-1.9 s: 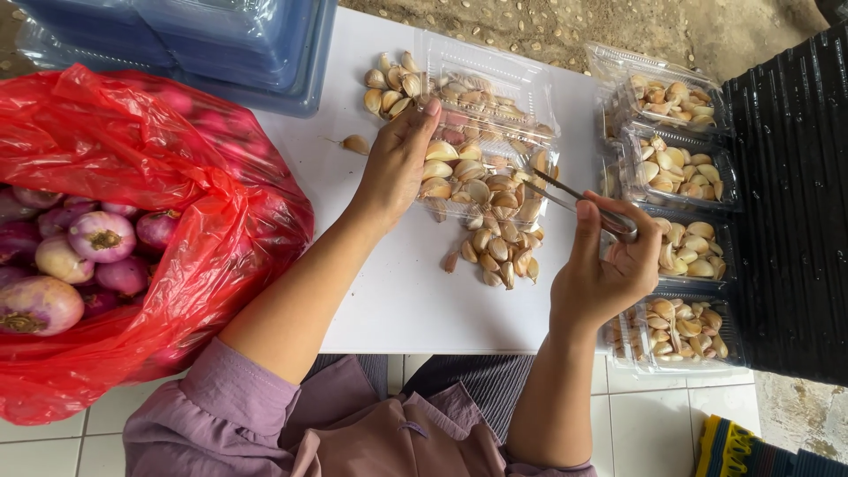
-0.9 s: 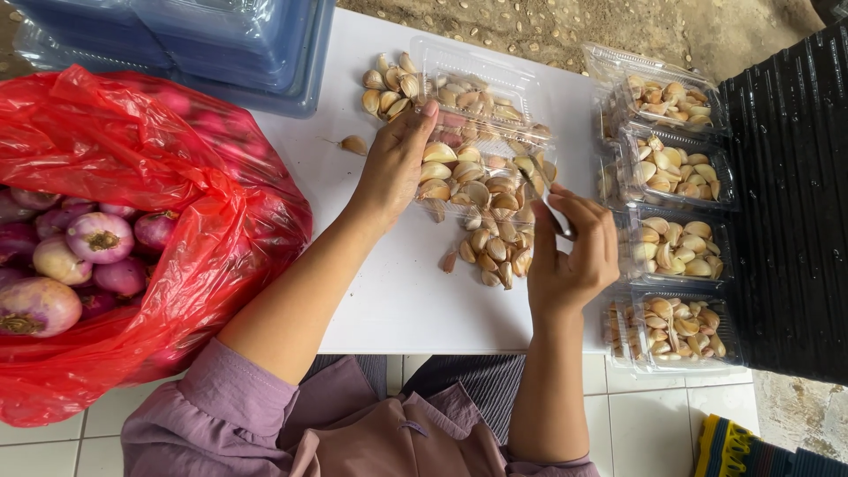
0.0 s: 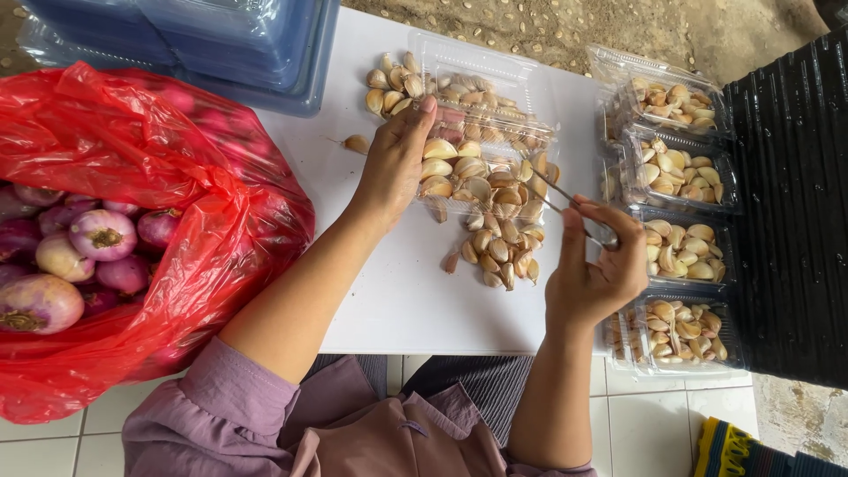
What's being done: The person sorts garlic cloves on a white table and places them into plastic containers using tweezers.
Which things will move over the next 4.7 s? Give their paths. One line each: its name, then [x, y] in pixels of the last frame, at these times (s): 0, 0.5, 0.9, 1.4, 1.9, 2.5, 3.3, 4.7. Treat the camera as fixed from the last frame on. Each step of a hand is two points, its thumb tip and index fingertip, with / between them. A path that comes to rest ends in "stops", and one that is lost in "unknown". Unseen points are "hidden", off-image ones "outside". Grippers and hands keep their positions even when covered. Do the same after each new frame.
clear plastic clamshell container: [482, 134] [462, 124] [465, 118] [464, 121] [465, 119] [466, 119] [477, 136] [486, 129]
metal tweezers: [572, 208] [613, 229] [574, 228] [597, 230] [592, 224] [593, 233] [573, 186] [582, 181]
large brown garlic clove: hidden [550, 213] [550, 213] [550, 213] [550, 213] [554, 224] [508, 169] [499, 162]
small yellowish garlic clove: hidden hidden hidden [536, 238] [551, 246] stops
left hand: [434, 92]/[450, 125] [408, 94]/[426, 119] [408, 93]/[431, 118] [410, 95]/[433, 119] [411, 93]/[434, 116] [414, 95]/[433, 124] [430, 98]/[448, 132] [432, 96]/[448, 128]
right hand: [575, 204]/[588, 210] [626, 216]/[644, 222] [575, 215]/[596, 223] [612, 216]/[624, 231] [581, 231]/[603, 215] [579, 238]/[600, 222] [604, 174]/[606, 177] [618, 170]/[616, 175]

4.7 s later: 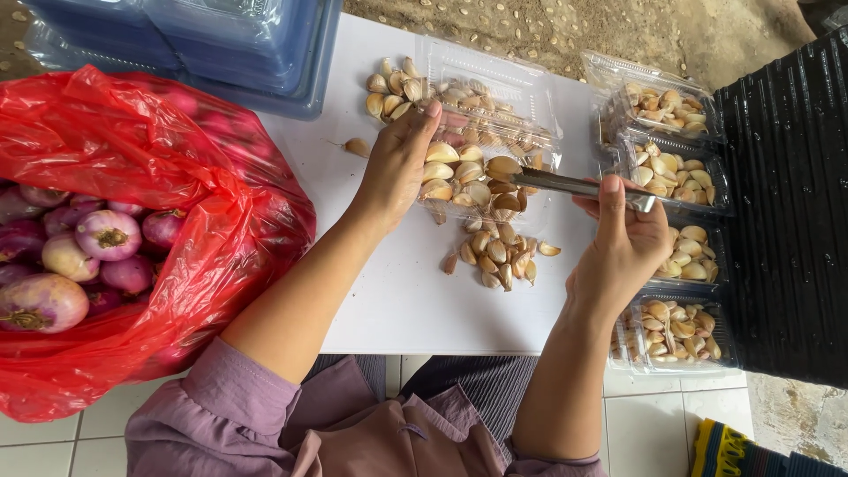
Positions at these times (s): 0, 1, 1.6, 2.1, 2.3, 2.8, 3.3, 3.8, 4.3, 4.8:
clear plastic clamshell container: [488, 136] [485, 133] [479, 129] [475, 131] [476, 130] [480, 135] [478, 135] [483, 134] [462, 129] [464, 129]
metal tweezers: [580, 187] [592, 186] [646, 231] [597, 256] [600, 256] [596, 200] [579, 209] [590, 201] [577, 236] [556, 238]
large brown garlic clove: [502, 168] [512, 156] [502, 158] [503, 158] [504, 157] [507, 165] [501, 167] [507, 166] [488, 148] [489, 151]
small yellowish garlic clove: [549, 249] [549, 249] [549, 249] [549, 249] [557, 250] [547, 173] hidden hidden hidden hidden
left hand: [436, 105]/[451, 136] [432, 97]/[456, 113] [420, 106]/[444, 123] [417, 105]/[443, 118] [418, 105]/[441, 121] [430, 105]/[450, 122] [431, 101]/[450, 124] [435, 100]/[454, 126] [401, 100]/[434, 118] [406, 103]/[431, 122]
right hand: [615, 177]/[612, 181] [614, 190]/[621, 190] [653, 225]/[679, 228] [593, 257]/[607, 248] [599, 251]/[617, 247] [604, 190]/[618, 199] [583, 203]/[601, 209] [601, 199]/[616, 203] [580, 225]/[598, 225] [556, 228]/[574, 227]

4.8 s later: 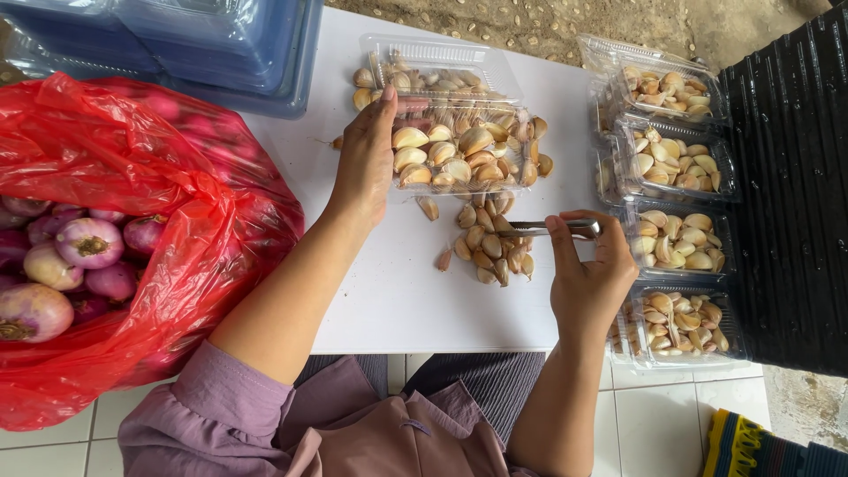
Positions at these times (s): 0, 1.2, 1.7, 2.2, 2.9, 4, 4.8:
clear plastic clamshell container: [452, 118] [468, 128] [470, 133] [471, 133] [459, 125] [465, 126] [466, 129]
metal tweezers: [551, 228] [559, 204] [549, 204] [526, 208] [596, 236] [632, 216] [562, 210]
large brown garlic clove: [474, 140] [488, 159] [490, 164] [490, 166] [479, 147] [485, 154] [486, 158]
tan garlic clove: [502, 225] [492, 191] hidden hidden hidden hidden hidden
small brown garlic clove: hidden [515, 238] [515, 238] [515, 238] [515, 238] [563, 182] [495, 182]
left hand: [391, 93]/[419, 112] [411, 93]/[444, 117] [418, 100]/[430, 129] [417, 97]/[438, 123] [397, 99]/[424, 107] [404, 96]/[441, 123] [408, 95]/[428, 116]
right hand: [551, 218]/[570, 217] [575, 194]/[581, 195] [567, 202]/[575, 205] [534, 204]/[549, 210] [602, 224]/[619, 224] [658, 208]/[667, 218] [578, 201]/[590, 206]

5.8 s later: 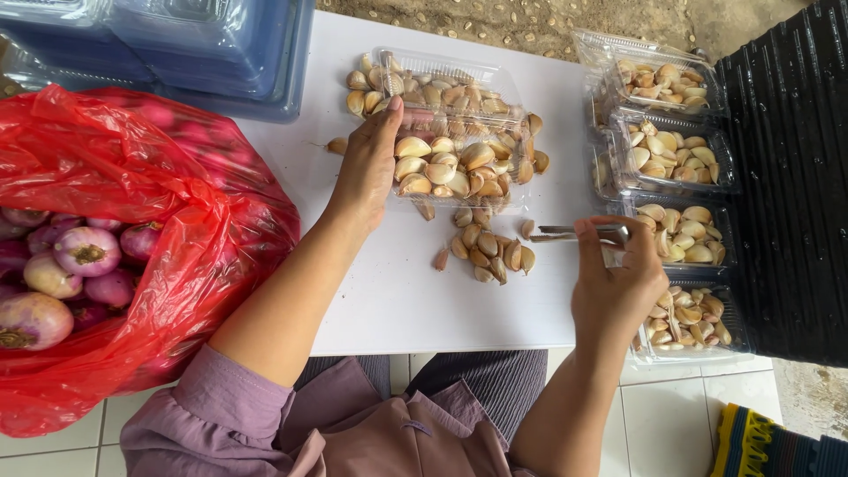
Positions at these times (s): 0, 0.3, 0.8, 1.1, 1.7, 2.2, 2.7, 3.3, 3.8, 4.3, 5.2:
metal tweezers: [579, 233] [569, 226] [585, 204] [519, 162] [578, 172] [572, 241] [566, 234] [538, 228] [590, 170] [544, 151] [557, 158]
small pinkish garlic clove: [526, 228] [522, 221] [515, 170] [443, 154] hidden hidden hidden hidden hidden hidden hidden
striped tan garlic clove: hidden hidden [506, 256] [506, 256] [506, 256] [508, 254] [526, 211] stops
slender garlic clove: hidden hidden hidden hidden hidden hidden [498, 228] [494, 229] [506, 159] [465, 144] hidden
left hand: [398, 96]/[422, 117] [395, 98]/[417, 119] [405, 100]/[425, 118] [405, 107]/[441, 135] [394, 100]/[424, 119] [389, 98]/[413, 109] [392, 98]/[414, 106] [389, 95]/[412, 117] [398, 104]/[418, 109] [404, 98]/[411, 131] [406, 94]/[411, 129]
right hand: [586, 219]/[594, 222] [574, 210]/[585, 217] [603, 192]/[614, 199] [528, 152]/[540, 153] [601, 163]/[612, 169] [574, 222]/[588, 224] [566, 228]/[573, 225] [536, 222]/[544, 221] [606, 159]/[626, 155] [558, 138]/[572, 144] [570, 142]/[586, 148]

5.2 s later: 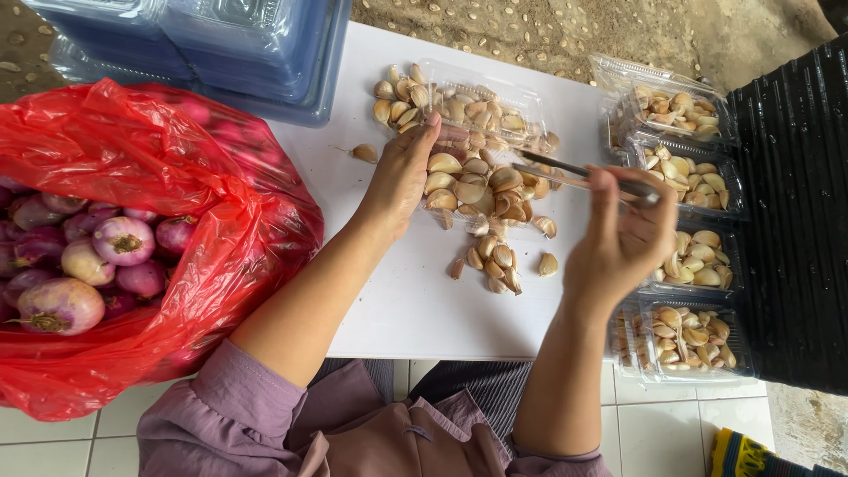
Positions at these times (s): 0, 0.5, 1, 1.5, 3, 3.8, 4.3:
clear plastic clamshell container: [484, 143] [473, 136] [472, 133] [470, 133] [464, 128] stops
metal tweezers: [586, 178] [587, 231] [554, 225] [607, 221] [564, 231] [516, 241] [546, 230]
large brown garlic clove: [505, 179] [489, 153] [490, 152] [489, 151] [484, 144] stops
small tan garlic clove: hidden [507, 220] [509, 217] [534, 200] hidden hidden hidden
left hand: [441, 108]/[442, 142] [412, 109]/[434, 132] [411, 109]/[428, 115] [410, 102]/[434, 117] [401, 102]/[431, 118] [398, 102]/[427, 116] [395, 102]/[421, 107]
right hand: [600, 162]/[614, 169] [592, 221]/[610, 216] [557, 218]/[573, 217] [636, 211]/[645, 219] [566, 222]/[584, 216] [504, 246]/[516, 234] [547, 231]/[567, 224]

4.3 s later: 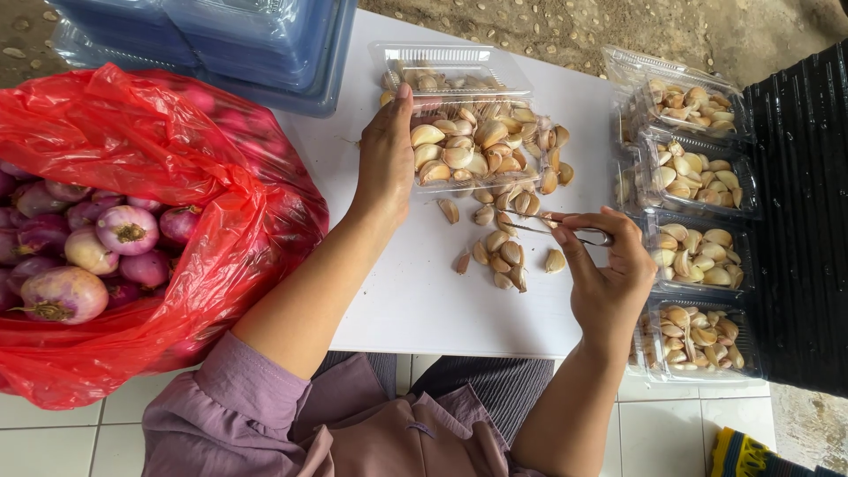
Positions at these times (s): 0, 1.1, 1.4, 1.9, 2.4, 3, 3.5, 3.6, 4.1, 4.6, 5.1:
clear plastic clamshell container: [469, 117] [480, 126] [478, 124] [482, 124] [495, 133] [498, 137] [502, 138] [502, 137] [500, 137] [479, 119] [479, 116]
metal tweezers: [555, 227] [566, 213] [561, 217] [553, 217] [555, 209] [529, 200] [558, 207] [562, 207] [560, 202] [593, 241] [503, 270]
large brown garlic clove: [490, 134] [498, 149] [499, 149] [502, 154] [512, 165] [516, 171] [518, 173] [517, 174] [517, 173] [496, 148] [498, 145]
pale beige garlic clove: [484, 215] [484, 192] [479, 189] [479, 185] hidden hidden hidden hidden hidden hidden hidden
left hand: [404, 93]/[430, 99] [418, 101]/[429, 98] [421, 96]/[436, 100] [421, 99]/[438, 111] [436, 99]/[454, 117] [448, 99]/[467, 120] [444, 104]/[463, 122] [448, 102]/[469, 120] [445, 99]/[465, 121] [414, 97]/[442, 110] [415, 96]/[441, 103]
right hand: [556, 228]/[576, 221] [580, 212]/[613, 207] [561, 219]/[580, 220] [548, 215]/[564, 220] [553, 210]/[569, 213] [526, 205]/[543, 207] [555, 203]/[571, 205] [559, 202]/[574, 204] [570, 196]/[581, 199] [607, 227]/[632, 226] [490, 283]/[502, 270]

